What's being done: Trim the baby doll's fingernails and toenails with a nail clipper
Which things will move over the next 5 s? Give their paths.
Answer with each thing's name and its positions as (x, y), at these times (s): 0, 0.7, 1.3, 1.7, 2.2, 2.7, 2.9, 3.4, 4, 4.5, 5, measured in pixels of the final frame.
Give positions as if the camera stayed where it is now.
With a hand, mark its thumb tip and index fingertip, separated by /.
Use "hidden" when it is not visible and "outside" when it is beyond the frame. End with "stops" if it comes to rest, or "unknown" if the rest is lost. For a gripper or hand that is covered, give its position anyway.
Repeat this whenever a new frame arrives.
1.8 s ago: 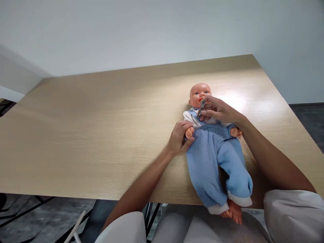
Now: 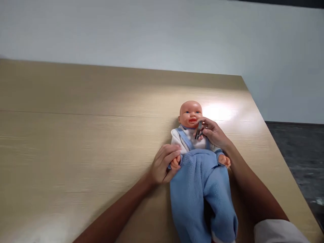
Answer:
baby doll in blue overalls: (199, 169) (201, 170) (205, 171) (205, 185) (207, 182) (206, 180) (206, 180) (206, 180) (205, 178) stops
metal nail clipper: (198, 130) (198, 120) (199, 118) (202, 155) (203, 174) (202, 175) (204, 175) (206, 174) (206, 181) (207, 177) (204, 180)
left hand: (179, 167)/(182, 154) (180, 172)/(185, 152) (186, 183)/(188, 163) (183, 185)/(187, 163) (183, 182)/(188, 163) (183, 181)/(187, 163) (183, 182)/(187, 163) (182, 183)/(187, 163) (183, 181)/(187, 163) (183, 184)/(187, 163) (183, 183)/(187, 164)
right hand: (201, 131)/(194, 125) (201, 130)/(195, 121) (205, 148)/(201, 131) (196, 181)/(199, 164) (194, 187)/(202, 177) (193, 187)/(197, 180) (192, 189)/(194, 179) (195, 191)/(201, 178) (190, 193)/(190, 189) (195, 193)/(201, 184) (196, 197)/(194, 194)

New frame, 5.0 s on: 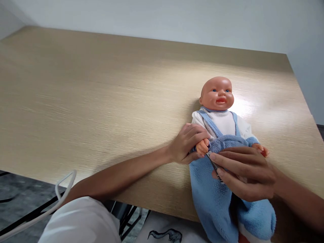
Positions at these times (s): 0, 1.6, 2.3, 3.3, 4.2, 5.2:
baby doll in blue overalls: (227, 159) (226, 157) (226, 157) (248, 178) (224, 159) (222, 157)
metal nail clipper: (215, 166) (206, 158) (205, 157) (271, 115) (303, 158) (271, 153)
left hand: (206, 158)/(211, 140) (205, 155)/(211, 139) (205, 154)/(210, 139) (216, 161)/(227, 145) (265, 151)/(257, 149) (273, 144)/(258, 144)
right hand: (218, 175)/(219, 171) (212, 181)/(209, 174) (213, 176)/(210, 172) (269, 130)/(265, 115) (283, 166)/(306, 157) (257, 156)/(278, 146)

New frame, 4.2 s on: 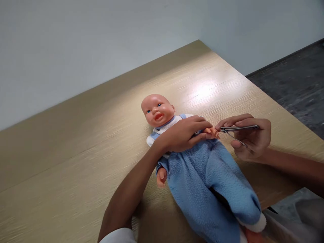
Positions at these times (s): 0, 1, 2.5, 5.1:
metal nail clipper: (237, 131) (219, 139) (225, 138) hidden
left hand: (215, 139)/(214, 137) (213, 133)/(210, 133) (214, 132)/(216, 131) (212, 128)/(215, 126)
right hand: (230, 146)/(238, 129) (215, 146)/(216, 132) (217, 145)/(222, 135) unknown

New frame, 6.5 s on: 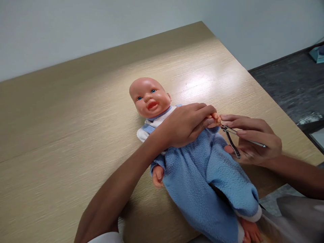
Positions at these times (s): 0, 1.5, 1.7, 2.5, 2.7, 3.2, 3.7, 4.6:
baby doll in blue overalls: (188, 159) (191, 158) (193, 158) (182, 139) (173, 125) (166, 116) (167, 111) (165, 111)
metal nail clipper: (234, 138) hidden (231, 159) (216, 127) (219, 133) (214, 171) (214, 169) (212, 193)
left hand: (216, 120)/(215, 119) (202, 133)/(216, 115) (188, 125)/(208, 117) (196, 176)/(197, 155) (182, 158)/(178, 136) (192, 174)/(186, 153) (192, 165)/(175, 131) (175, 149)/(175, 132)

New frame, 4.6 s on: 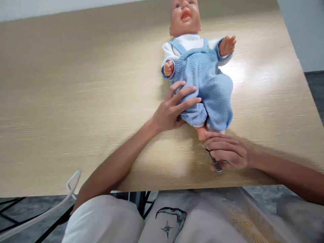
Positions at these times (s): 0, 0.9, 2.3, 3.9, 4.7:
metal nail clipper: (215, 161) (221, 140) (218, 148) (216, 149) (215, 148)
left hand: (192, 117)/(198, 101) (206, 137)/(208, 118) (207, 137)/(207, 119) (206, 133)/(207, 119) (206, 133)/(207, 119)
right hand: (210, 170)/(213, 153) (213, 150)/(220, 134) (215, 146)/(218, 145) (214, 150)/(215, 149) (215, 150)/(214, 148)

